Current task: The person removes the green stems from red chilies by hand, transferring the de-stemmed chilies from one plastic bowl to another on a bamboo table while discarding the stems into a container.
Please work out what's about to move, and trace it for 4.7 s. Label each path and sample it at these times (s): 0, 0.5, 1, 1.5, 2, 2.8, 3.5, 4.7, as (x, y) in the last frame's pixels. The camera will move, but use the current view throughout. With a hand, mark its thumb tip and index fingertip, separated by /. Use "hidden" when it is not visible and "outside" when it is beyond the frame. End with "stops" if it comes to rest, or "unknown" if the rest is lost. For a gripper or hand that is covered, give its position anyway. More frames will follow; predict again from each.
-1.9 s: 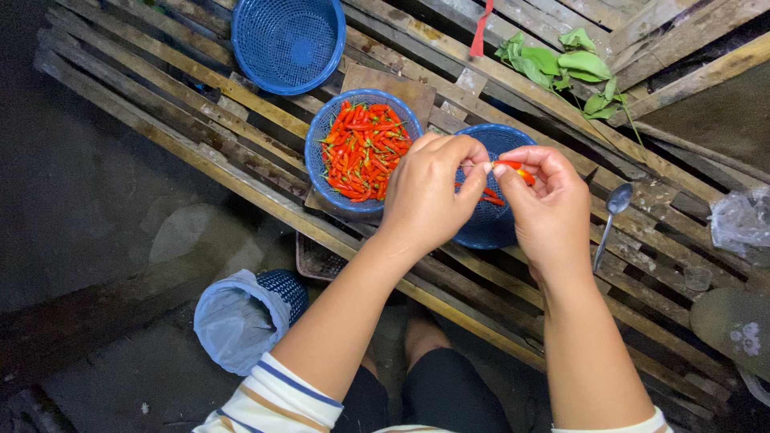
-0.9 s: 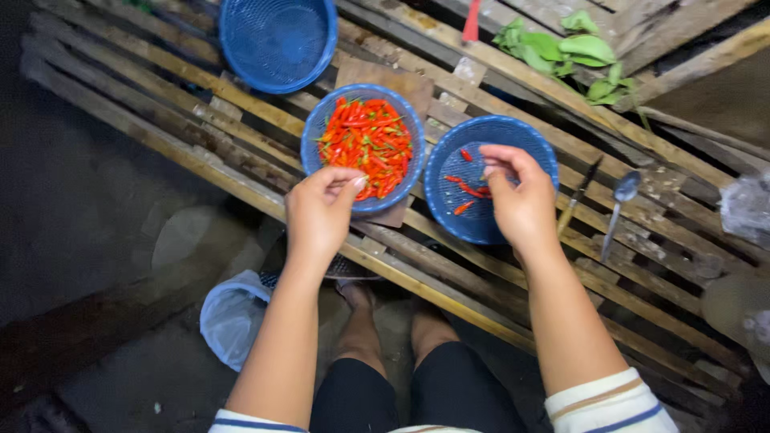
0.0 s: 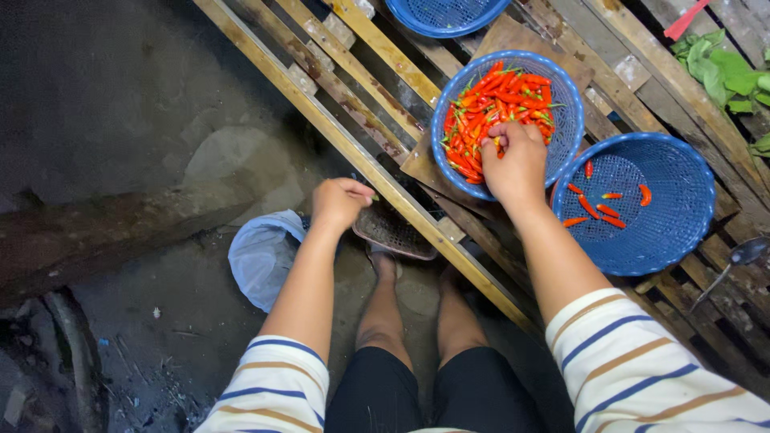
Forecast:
red chili: hidden hidden (555, 174) (629, 198) hidden hidden hidden hidden
orange chili: hidden hidden hidden hidden hidden (509, 140) (570, 174) (560, 224)
left hand: (368, 200)/(369, 194) (419, 187)/(414, 176) (541, 160)/(542, 147) (624, 179)/(610, 175) (492, 143)/(497, 138) (479, 152)/(476, 147) (578, 185)/(574, 191) (554, 226)/(556, 236)
right hand: (487, 140)/(495, 133) (488, 138)/(493, 132) (551, 175)/(554, 164) (626, 199)/(627, 194) (515, 161)/(524, 128) (535, 144)/(537, 141) (618, 177)/(616, 174) (585, 215)/(575, 214)

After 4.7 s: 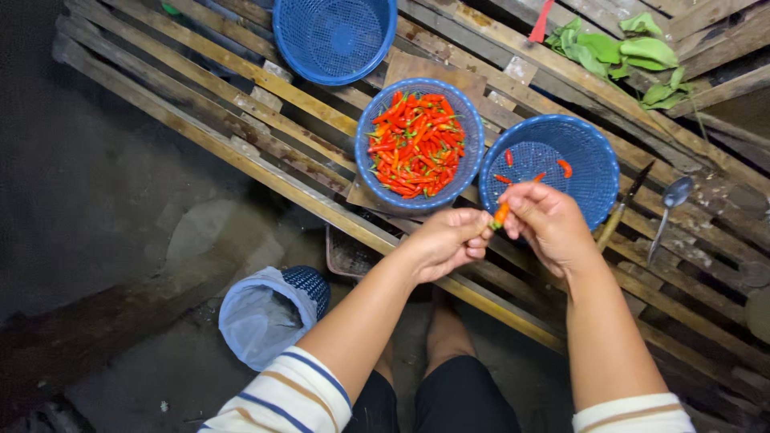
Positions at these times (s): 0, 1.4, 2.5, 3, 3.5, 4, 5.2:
orange chili: (500, 214) (501, 168) stops
red chili: hidden hidden (472, 194) (540, 149) stops
red chili: hidden hidden hidden hidden (433, 157) (429, 176) (540, 172)
left hand: (488, 216)/(492, 226) (366, 174)/(373, 175) (456, 192)/(461, 195) (384, 163)/(398, 166) (376, 178)/(386, 174) (416, 169)/(418, 165) (382, 165)/(390, 165)
right hand: (511, 200)/(504, 201) (420, 176)/(422, 168) (473, 196)/(475, 182) (422, 194)/(430, 176) (434, 163)/(435, 154) (421, 176)/(425, 166) (416, 153)/(422, 134)

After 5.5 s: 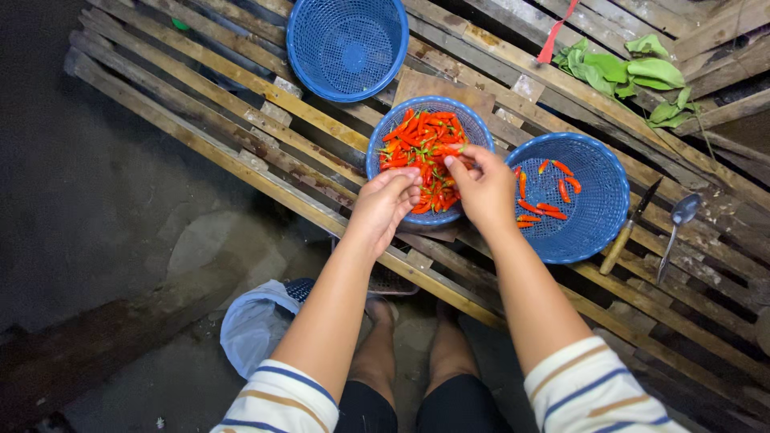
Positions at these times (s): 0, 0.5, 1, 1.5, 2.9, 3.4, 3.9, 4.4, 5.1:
red chili: (448, 150) (452, 164) (476, 177) (548, 183) hidden hidden hidden hidden hidden
red chili: hidden hidden hidden hidden hidden (461, 159) (452, 178) (510, 192) (509, 187)
left hand: (411, 174)/(418, 171) (434, 171)/(436, 170) (461, 184)/(460, 182) (479, 199)/(489, 186) (396, 221)/(405, 229) (377, 234)/(381, 224) (440, 185)/(441, 179) (479, 203)/(484, 206) (373, 230)/(369, 221)
right hand: (448, 159)/(453, 152) (460, 176)/(455, 166) (484, 185)/(488, 170) (547, 193)/(550, 182) (458, 173)/(463, 161) (465, 164)/(466, 159) (455, 181)/(458, 172) (520, 195)/(511, 190) (448, 157)/(443, 149)

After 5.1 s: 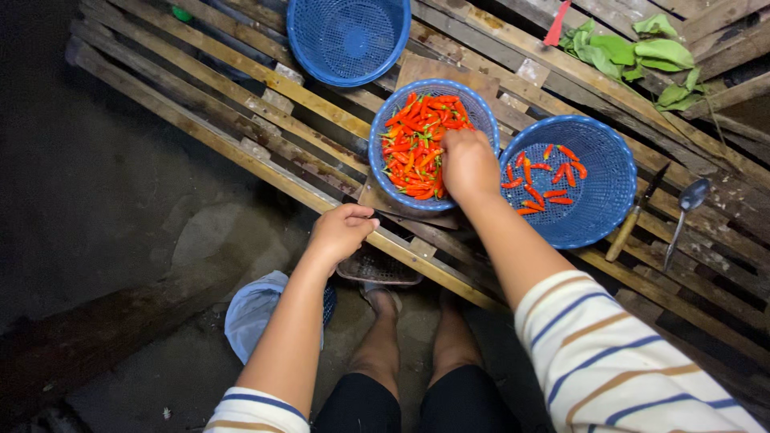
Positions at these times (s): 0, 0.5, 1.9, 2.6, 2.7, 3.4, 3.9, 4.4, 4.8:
orange-red chili: hidden hidden hidden hidden hidden hidden (446, 173) (498, 194) (515, 203)
bunch of green chili stems: hidden hidden hidden hidden (470, 201) (400, 189) hidden hidden hidden
left hand: (373, 225)/(370, 216) (434, 190)/(433, 182) (380, 231)/(381, 210) (460, 188)/(464, 191) (467, 194)/(471, 200) (393, 180)/(402, 176) (426, 174)/(431, 169) (480, 197)/(482, 194) (485, 199)/(486, 203)
right hand: (451, 151)/(446, 143) (451, 182)/(456, 161) (455, 174)/(454, 169) (470, 202)/(478, 197) (490, 208)/(490, 200) (423, 157)/(434, 147) (450, 176)/(455, 171) (491, 200)/(502, 188) (513, 202)/(509, 196)

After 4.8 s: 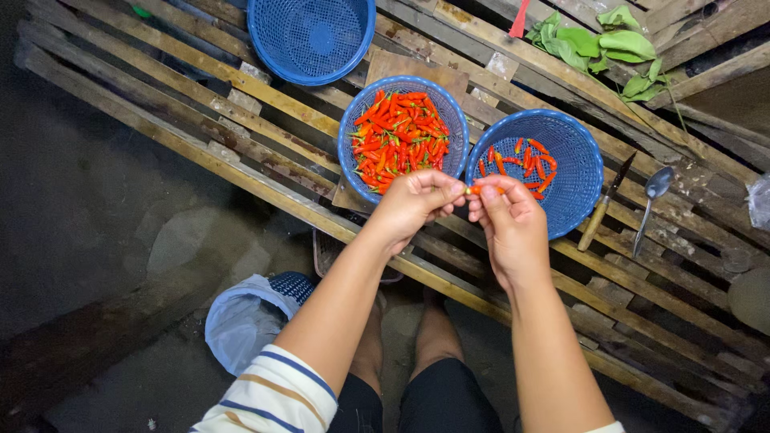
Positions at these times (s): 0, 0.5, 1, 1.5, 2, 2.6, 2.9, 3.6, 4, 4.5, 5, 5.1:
red chili: hidden hidden hidden (420, 173) (450, 187) hidden hidden hidden hidden hidden hidden hidden
red chili: hidden hidden hidden hidden hidden hidden hidden (423, 163) (423, 181) (444, 195) (536, 207) (536, 207)
bunch of green chili stems: hidden (414, 192) (358, 200) hidden hidden hidden (414, 201) hidden hidden hidden (398, 194) (395, 191)
left hand: (456, 189)/(458, 193) (406, 184)/(409, 182) (361, 182)/(363, 176) (401, 179)/(404, 171) (444, 200)/(443, 207) (444, 204)/(449, 207) (418, 184)/(423, 192) (392, 181)/(399, 180) (401, 170)/(406, 169) (433, 176)/(440, 185) (396, 178)/(407, 181) (391, 178)/(403, 177)
right hand: (483, 190)/(479, 184) (465, 175)/(468, 156) (399, 154)/(403, 140) (424, 164)/(428, 162) (447, 190)/(449, 184) (465, 197)/(467, 191) (468, 178)/(468, 157) (432, 169)/(435, 162) (436, 186)/(433, 174) (450, 200)/(450, 191) (458, 167)/(459, 156) (438, 157)/(435, 140)

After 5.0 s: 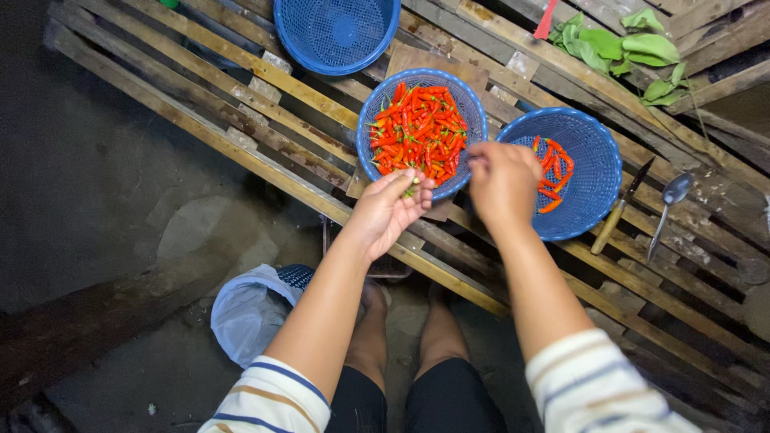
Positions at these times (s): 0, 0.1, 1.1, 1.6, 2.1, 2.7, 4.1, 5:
red chili: hidden hidden (415, 164) (444, 187) hidden hidden hidden hidden
red chili: hidden hidden hidden hidden hidden (431, 161) (536, 180) hidden
bunch of green chili stems: (410, 189) (408, 186) hidden hidden (426, 186) (394, 194) (411, 174) (406, 163)
left hand: (409, 172)/(420, 176) (404, 172)/(416, 172) (396, 168)/(400, 161) (431, 189)/(432, 186) (418, 184)/(423, 180) (397, 174)/(404, 169) (404, 154)/(408, 158) (410, 139)/(415, 136)
right hand: (472, 164)/(474, 153) (452, 153)/(450, 136) (419, 164)/(425, 155) (454, 188)/(445, 185) (489, 176)/(496, 160) (433, 154)/(437, 150) (522, 177)/(527, 164) (454, 122)/(475, 91)

